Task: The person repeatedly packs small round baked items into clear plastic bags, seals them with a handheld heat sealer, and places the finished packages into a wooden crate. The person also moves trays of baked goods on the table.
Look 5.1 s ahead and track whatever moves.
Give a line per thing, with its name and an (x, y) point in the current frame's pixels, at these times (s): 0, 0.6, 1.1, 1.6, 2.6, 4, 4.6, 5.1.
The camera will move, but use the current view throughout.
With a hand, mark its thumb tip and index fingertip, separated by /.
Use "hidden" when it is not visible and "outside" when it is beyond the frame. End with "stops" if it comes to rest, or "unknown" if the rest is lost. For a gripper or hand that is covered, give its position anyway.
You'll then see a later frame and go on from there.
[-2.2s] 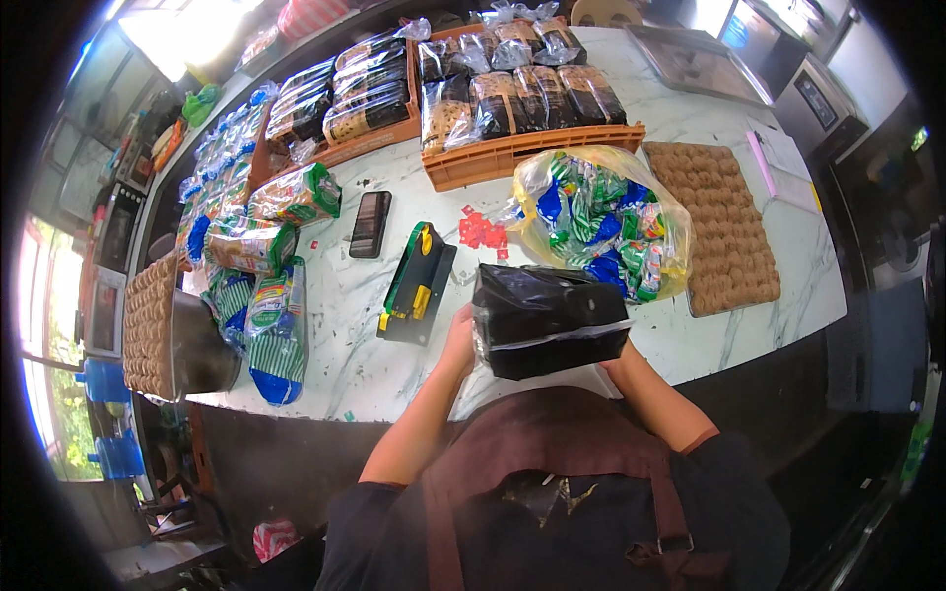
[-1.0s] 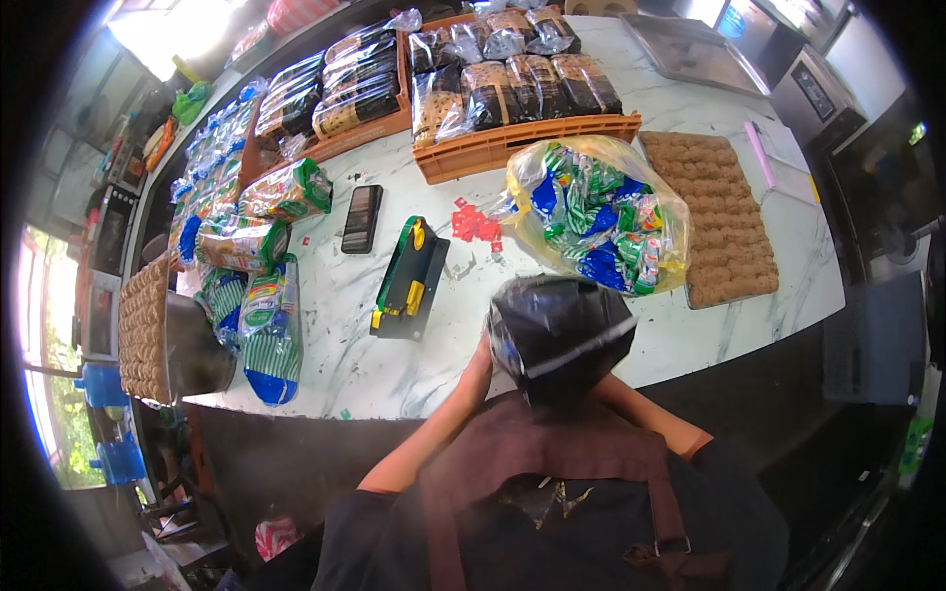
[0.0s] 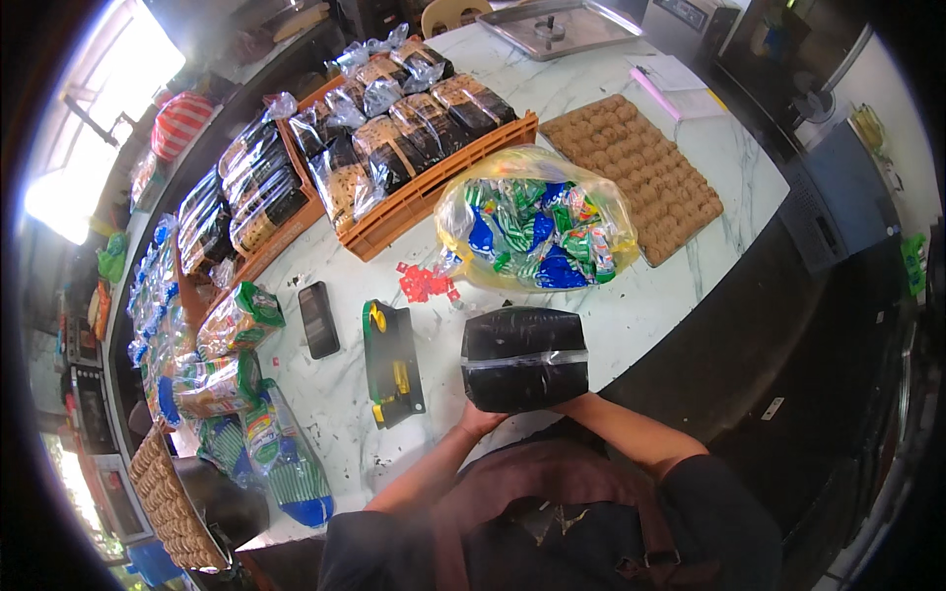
bread loaf in black and tan bag: (523, 359) (502, 328) (482, 373) (449, 350) (463, 354) (444, 457) (484, 442) (468, 459)
green and blue printed bread wrapper: hidden hidden (487, 369) (487, 336) (475, 387) (473, 489) (471, 492) (442, 533)
left hand: (527, 410)/(513, 369) (509, 398)/(504, 364) (444, 384)/(429, 349) (435, 346)/(443, 320) (329, 410)/(345, 400) (435, 486)/(453, 478) (380, 451)/(420, 440) (280, 581)/(340, 571)
right hand: (520, 387)/(516, 355) (528, 412)/(515, 379) (523, 379)/(520, 338) (487, 405)/(474, 385) (590, 343)/(593, 343) (550, 487)/(548, 470) (524, 461)/(531, 442) (538, 484)/(532, 454)

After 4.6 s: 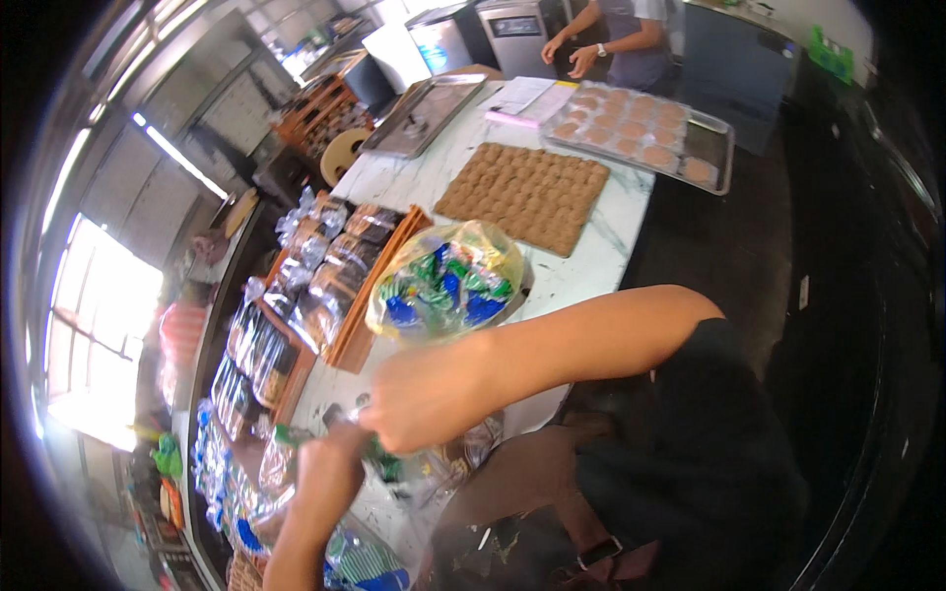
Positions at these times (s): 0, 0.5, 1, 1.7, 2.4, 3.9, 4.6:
bread loaf in black and tan bag: (458, 455) (449, 471) (449, 468) (449, 468) (449, 468) (467, 449) (476, 436)
green and blue printed bread wrapper: (392, 461) (329, 455) (297, 427) (232, 355) (432, 287) hidden hidden
left hand: (328, 444)/(343, 428) (234, 461)/(246, 430) (207, 408)/(206, 376) (140, 313)/(97, 243) (409, 289)/(399, 265) (445, 485)/(452, 465) (446, 428)/(452, 420)
right hand: (416, 427)/(415, 412) (430, 440)/(410, 417) (392, 452)/(384, 418) (271, 340)/(256, 338) (446, 280)/(427, 252) (509, 454)/(503, 448) (512, 457)/(500, 452)

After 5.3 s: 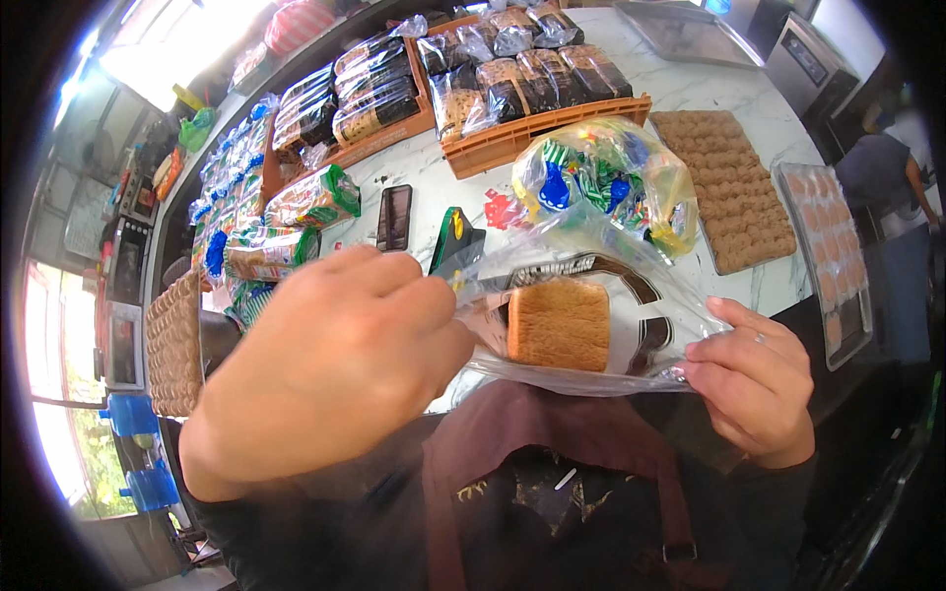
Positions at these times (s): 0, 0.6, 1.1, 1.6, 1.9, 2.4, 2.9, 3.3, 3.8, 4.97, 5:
bread loaf in black and tan bag: (565, 322) (573, 307) (530, 284) (502, 288) (509, 286) (511, 326) (537, 330) (542, 345) (528, 342) (579, 311) (579, 314)
left hand: (429, 360)/(441, 340) (513, 274)/(527, 269) (515, 289)/(532, 285) (489, 339)/(498, 281) (499, 284)/(479, 229) (543, 306)/(531, 270) (591, 276)/(600, 246) (550, 335)/(545, 307) (574, 357)/(599, 334) (539, 383)/(555, 346) (534, 377)/(562, 360)
right hand: (687, 378)/(691, 370) (580, 369)/(571, 353) (584, 271)/(542, 269) (582, 320)/(556, 249) (524, 368)/(542, 223) (489, 316)/(513, 232) (576, 296)/(557, 291) (609, 297)/(593, 305) (591, 311)/(584, 318) (542, 277)/(551, 307) (532, 295)/(547, 313)

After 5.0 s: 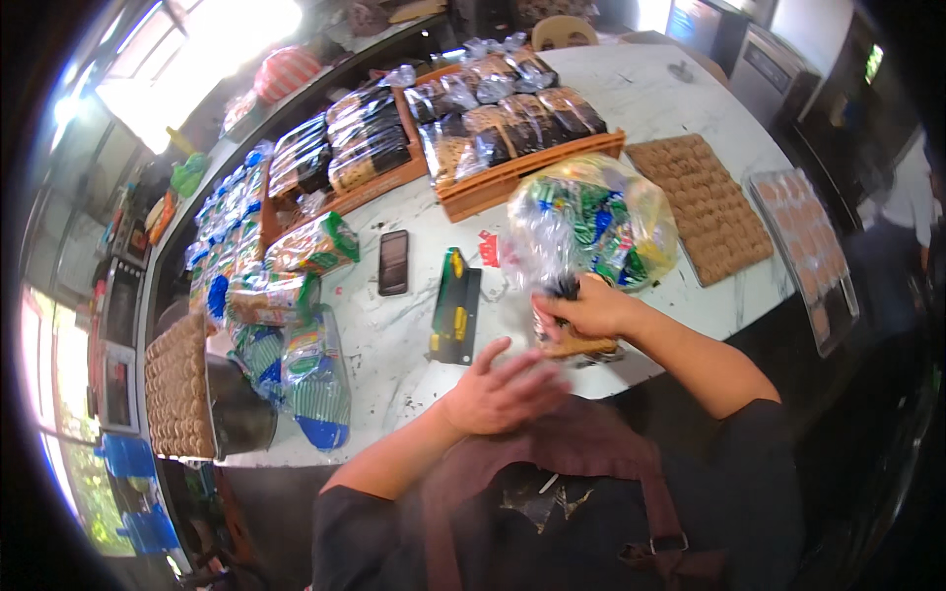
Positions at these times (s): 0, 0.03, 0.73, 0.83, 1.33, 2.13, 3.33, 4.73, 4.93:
bread loaf in black and tan bag: (576, 328) (575, 332) (532, 361) (523, 366) (522, 358) (536, 344) (577, 353) (543, 350) (558, 352)
left hand: (548, 394)/(561, 354) (543, 389)/(569, 366) (489, 372)/(491, 343) (483, 372)/(486, 347) (470, 367)/(473, 336) (440, 341)/(441, 346) (492, 352)/(499, 353) (444, 343)/(444, 342) (438, 329)/(441, 318)
right hand: (543, 296)/(553, 323) (535, 313)/(549, 330) (494, 358)/(488, 349) (487, 355)/(487, 351) (479, 350)/(475, 347) (468, 350)/(475, 345) (509, 362)/(501, 356) (468, 346)/(471, 345) (488, 352)/(488, 348)

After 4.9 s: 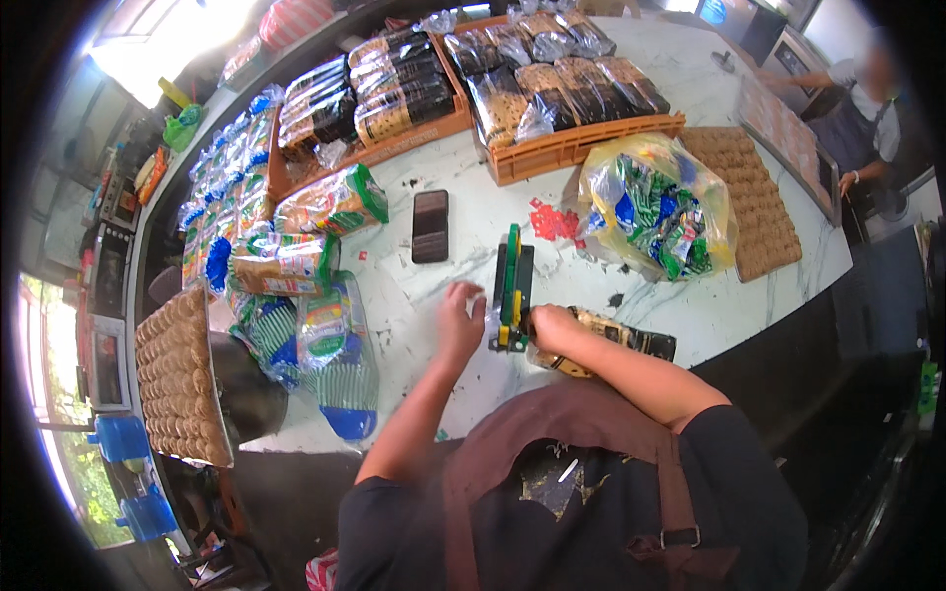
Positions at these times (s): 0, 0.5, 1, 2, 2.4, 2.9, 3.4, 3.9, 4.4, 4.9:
bread loaf in black and tan bag: (609, 340) (661, 355) (670, 348) (665, 346) (553, 243) (292, 147) (320, 152) stops
bread loaf in green and blue wrapper: (279, 264) (279, 264) (279, 264) (279, 264) (279, 264) (279, 264) (279, 264) (279, 264) (279, 264) (298, 259)
left hand: (489, 311)/(491, 299) (575, 356)/(597, 334) (591, 348)/(590, 351) (623, 362)/(621, 279) (532, 320)/(569, 219) (282, 155)/(283, 156) (319, 149)/(304, 180) (322, 148)/(309, 156) (263, 222)/(236, 233) (248, 254)/(242, 267)
right hand: (536, 336)/(535, 332) (611, 342)/(608, 338) (611, 348)/(606, 343) (673, 320)/(670, 308) (472, 141)/(465, 120) (316, 128)/(313, 112) (381, 139)/(381, 133) (418, 183)/(415, 177) (550, 220)/(545, 208) (578, 279)/(577, 266)

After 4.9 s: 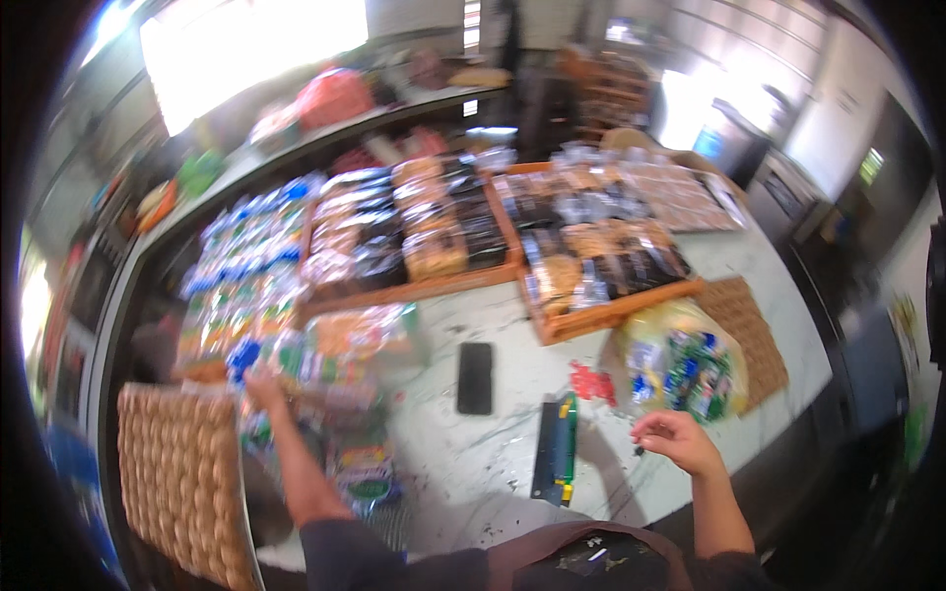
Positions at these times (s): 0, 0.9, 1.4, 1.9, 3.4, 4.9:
bread loaf in green and blue wrapper: (318, 377) (454, 501) (451, 515) (368, 441) hidden (463, 398)
yellow plastic bag of wrappers: (677, 362) (677, 362) (677, 362) (677, 362) (635, 432) (422, 426)
left hand: (265, 359)/(254, 368) (459, 498)/(459, 487) (459, 494)/(466, 478) (312, 414)/(292, 396) (515, 556)/(507, 531) (633, 447)/(629, 418)
right hand: (641, 445)/(637, 433) (473, 484)/(467, 458) (478, 501)/(473, 458) (569, 463)/(570, 436) (687, 414)/(705, 389) (673, 399)/(691, 370)

